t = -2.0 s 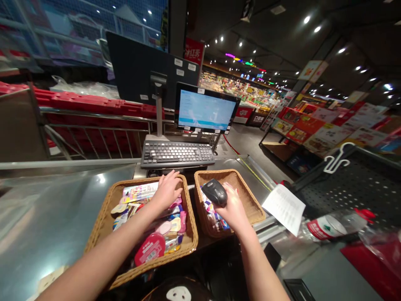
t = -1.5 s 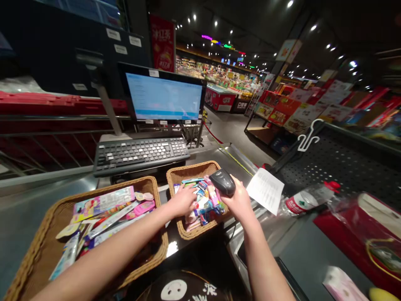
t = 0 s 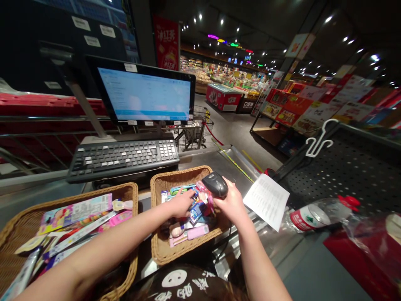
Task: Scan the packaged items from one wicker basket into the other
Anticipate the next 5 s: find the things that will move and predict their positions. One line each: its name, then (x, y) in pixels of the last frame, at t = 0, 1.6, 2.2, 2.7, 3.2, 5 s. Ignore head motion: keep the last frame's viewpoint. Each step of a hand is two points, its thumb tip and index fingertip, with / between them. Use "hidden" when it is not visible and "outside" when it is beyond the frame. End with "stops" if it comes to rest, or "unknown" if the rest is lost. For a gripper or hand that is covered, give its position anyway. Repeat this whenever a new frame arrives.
black handheld barcode scanner: (215, 185) (162, 175) (106, 179) (95, 190) hidden (203, 183)
blue and red snack packet: (195, 210) (138, 166) (96, 158) (79, 161) (78, 183) (80, 228)
left hand: (189, 217)/(194, 205) (117, 171)/(121, 168) (69, 165)/(72, 163) (48, 170)/(53, 167) (51, 193)/(54, 191) (182, 216)/(185, 210)
right hand: (214, 196)/(215, 179) (165, 190)/(160, 168) (111, 195)/(101, 178) (100, 207)/(91, 189) unknown

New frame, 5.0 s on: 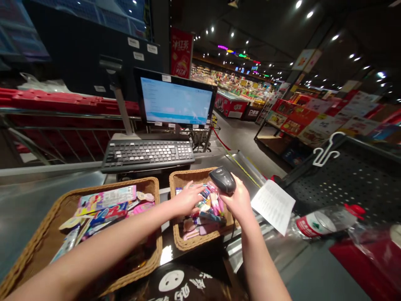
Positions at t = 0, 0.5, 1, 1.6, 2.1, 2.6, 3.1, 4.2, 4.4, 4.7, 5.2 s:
black handheld barcode scanner: (222, 180) (231, 177) (229, 179) (225, 179) (217, 176) (199, 166) (180, 169) (156, 189) (153, 192) (148, 198) (148, 200)
light blue candy tube: hidden hidden hidden (204, 193) (187, 176) (164, 157) (145, 149) (122, 173) (118, 182) (115, 195) (125, 212)
left hand: (199, 210)/(202, 204) (207, 211)/(208, 213) (207, 213)/(210, 212) (192, 195)/(193, 194) (174, 179)/(175, 178) (148, 162)/(149, 160) (127, 154)/(131, 152) (102, 178)/(107, 176) (98, 187)/(102, 186) (95, 201)/(100, 197) (109, 229)/(106, 224)
right hand: (221, 191)/(223, 175) (231, 188)/(232, 174) (230, 189)/(231, 173) (224, 188)/(225, 174) (216, 186)/(217, 171) (200, 177)/(200, 161) (181, 181)/(179, 163) (160, 202)/(156, 185) (156, 205)/(150, 189) (149, 212)/(146, 195) (149, 214)/(145, 198)

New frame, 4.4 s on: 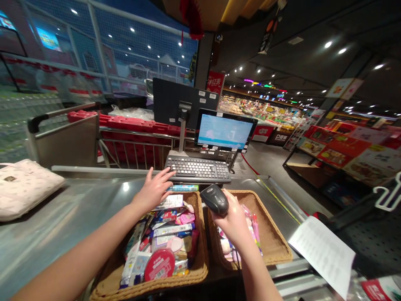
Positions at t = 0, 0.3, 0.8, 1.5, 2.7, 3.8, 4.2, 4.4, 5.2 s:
black handheld barcode scanner: (214, 200) (208, 205) (208, 206) (237, 207) (273, 201) (280, 205) (280, 205) (282, 205) (261, 195)
light blue candy tube: (184, 187) (178, 198) (180, 215) (191, 229) stops
white and pink egg-shaped candy: hidden hidden hidden hidden hidden hidden (239, 228) (246, 218) (226, 183)
left hand: (171, 189)/(172, 189) (165, 200)/(167, 198) (169, 226)/(166, 221) (204, 213)/(203, 208) unknown
right hand: (217, 212)/(213, 197) (209, 217)/(207, 202) (209, 218)/(206, 204) (240, 218)/(237, 202) (273, 211)/(273, 196) (281, 216)/(280, 200) (281, 216)/(280, 199) (282, 215)/(281, 199) (263, 207)/(259, 187)

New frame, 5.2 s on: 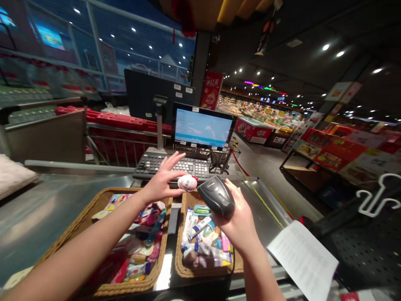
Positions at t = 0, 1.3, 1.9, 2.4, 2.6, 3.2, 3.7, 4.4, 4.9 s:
black handheld barcode scanner: (216, 196) (154, 207) (147, 208) (143, 215) (138, 220) (139, 222) (201, 215) (243, 213) (243, 209)
white and pink egg-shaped candy: (187, 182) (139, 177) (130, 187) (116, 215) (108, 225) (85, 251) hidden hidden (90, 249)
left hand: (184, 189)/(189, 177) (139, 186)/(145, 171) (129, 194)/(136, 182) (113, 222)/(123, 207) (104, 234)/(116, 216) (77, 249)/(103, 231) (144, 218)/(156, 208) (204, 245)/(208, 245) (203, 245)/(206, 246)
right hand: (217, 210)/(214, 187) (158, 224)/(149, 202) (151, 223)/(142, 203) (143, 231)/(140, 212) (140, 235)/(136, 217) (139, 237)/(136, 216) (199, 230)/(201, 208) (240, 222)/(241, 205) (241, 221)/(241, 204)

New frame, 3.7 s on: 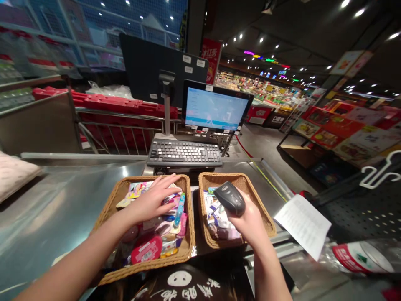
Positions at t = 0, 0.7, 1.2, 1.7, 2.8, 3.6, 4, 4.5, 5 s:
black handheld barcode scanner: (229, 198) (266, 193) (264, 190) (264, 189) (224, 184) (205, 187) (195, 187) (184, 189) (181, 193)
long white and purple packet: hidden hidden hidden (229, 189) (200, 162) (183, 165) (167, 173) (154, 202) (149, 222)
left hand: (174, 203)/(182, 194) (223, 220)/(226, 220) (222, 220)/(224, 220) (227, 189)/(227, 192) (186, 157)/(187, 161) (161, 161)/(164, 165) (145, 172)/(150, 175) (137, 200)/(141, 204) (134, 220)/(135, 219)
right hand: (230, 211)/(228, 191) (264, 202)/(264, 186) (264, 200)/(262, 185) (262, 198)/(261, 182) (231, 197)/(220, 181) (212, 201)/(200, 184) (201, 201)/(190, 188) (190, 203)/(181, 190) (187, 208)/(176, 195)

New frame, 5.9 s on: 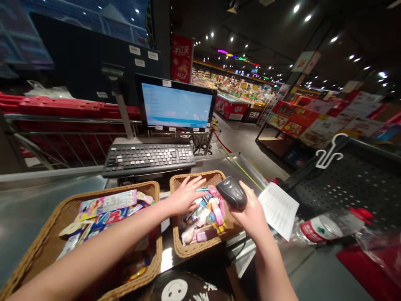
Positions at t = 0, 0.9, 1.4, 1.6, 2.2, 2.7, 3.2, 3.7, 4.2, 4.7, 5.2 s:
black handheld barcode scanner: (231, 193) (242, 187) (233, 184) (225, 182) (188, 187) (158, 194) (143, 205) (142, 209) (141, 211) (150, 211) (193, 199)
pink and yellow candy tube: hidden (217, 209) (208, 191) (199, 186) (154, 177) (126, 175) (105, 177) (101, 191) (107, 218) (122, 239) (129, 262)
left hand: (196, 205)/(207, 195) (213, 206)/(215, 205) (196, 191)/(197, 188) (186, 186)/(186, 183) (142, 180)/(142, 177) (115, 180)/(115, 177) (95, 183)/(97, 180) (92, 196)/(92, 194) (100, 223)/(96, 221) (126, 251)/(119, 239) (154, 217)/(153, 208)
right hand: (228, 203)/(231, 187) (241, 197)/(241, 183) (234, 195)/(233, 178) (225, 193)/(226, 176) (195, 201)/(183, 184) (167, 209)/(155, 191) (153, 222)/(138, 200) (151, 224)/(136, 204) (148, 227)/(138, 210) (157, 227)/(147, 210) (197, 213)/(191, 195)

